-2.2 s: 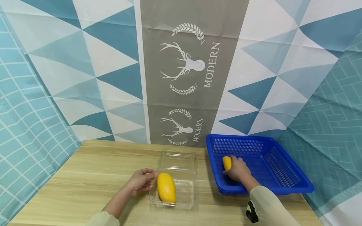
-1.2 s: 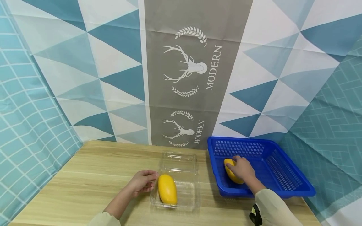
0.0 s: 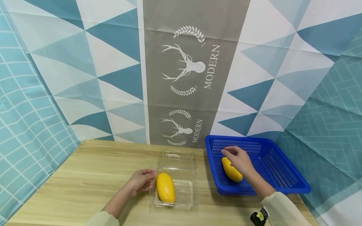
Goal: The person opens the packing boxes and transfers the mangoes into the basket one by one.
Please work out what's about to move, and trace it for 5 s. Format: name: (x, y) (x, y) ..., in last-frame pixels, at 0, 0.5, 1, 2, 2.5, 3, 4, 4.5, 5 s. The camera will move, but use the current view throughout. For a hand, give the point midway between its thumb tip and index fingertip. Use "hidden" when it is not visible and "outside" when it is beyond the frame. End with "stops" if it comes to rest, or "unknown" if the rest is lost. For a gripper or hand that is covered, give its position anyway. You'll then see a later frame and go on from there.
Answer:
right hand: (222, 151) (216, 151) (206, 154) (189, 162) (183, 166) (180, 169) (173, 176) (171, 177) (170, 177)

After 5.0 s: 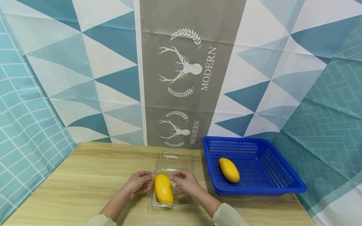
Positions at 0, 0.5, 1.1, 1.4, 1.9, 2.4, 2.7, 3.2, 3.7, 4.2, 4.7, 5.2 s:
yellow mango: (164, 189) (164, 189) (164, 189) (164, 189) (164, 189) (164, 190) (164, 190) (164, 189) (164, 190) (169, 187) (173, 183) (176, 179)
right hand: (168, 178) (167, 179) (164, 180) (163, 180) (161, 182) (158, 184) (157, 185) (156, 187) (157, 186) (162, 183) (166, 179) (169, 175)

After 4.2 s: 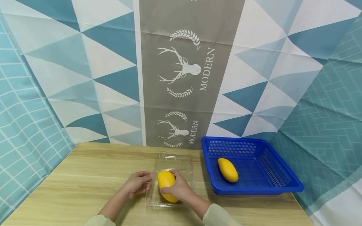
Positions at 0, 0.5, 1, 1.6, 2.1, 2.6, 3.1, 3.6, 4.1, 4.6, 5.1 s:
yellow mango: (168, 186) (172, 182) (175, 179) (179, 174) (182, 170) (184, 169) (185, 167) (189, 164) (193, 162) (196, 161) (198, 160)
right hand: (161, 182) (165, 179) (168, 175) (173, 171) (174, 166) (177, 164) (179, 162) (182, 159) (186, 157) (189, 155) (191, 155)

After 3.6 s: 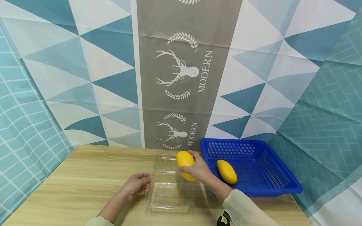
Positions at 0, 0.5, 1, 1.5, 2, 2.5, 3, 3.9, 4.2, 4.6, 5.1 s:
yellow mango: (187, 166) (191, 164) (194, 163) (196, 162) (199, 161) (203, 161) (205, 161) (213, 161) (215, 161) (217, 161) (221, 162)
right hand: (181, 161) (184, 159) (188, 157) (190, 157) (193, 156) (196, 156) (200, 155) (208, 155) (210, 155) (212, 155) (216, 156)

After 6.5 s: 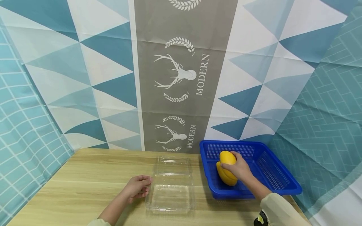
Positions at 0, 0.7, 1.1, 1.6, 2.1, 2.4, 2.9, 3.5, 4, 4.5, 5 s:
yellow mango: (229, 165) (232, 166) (233, 167) (235, 168) (236, 168) (238, 170) (241, 169) (243, 170) stops
right hand: (226, 160) (228, 161) (229, 162) (232, 163) (233, 163) (234, 164) (238, 164) (240, 165) stops

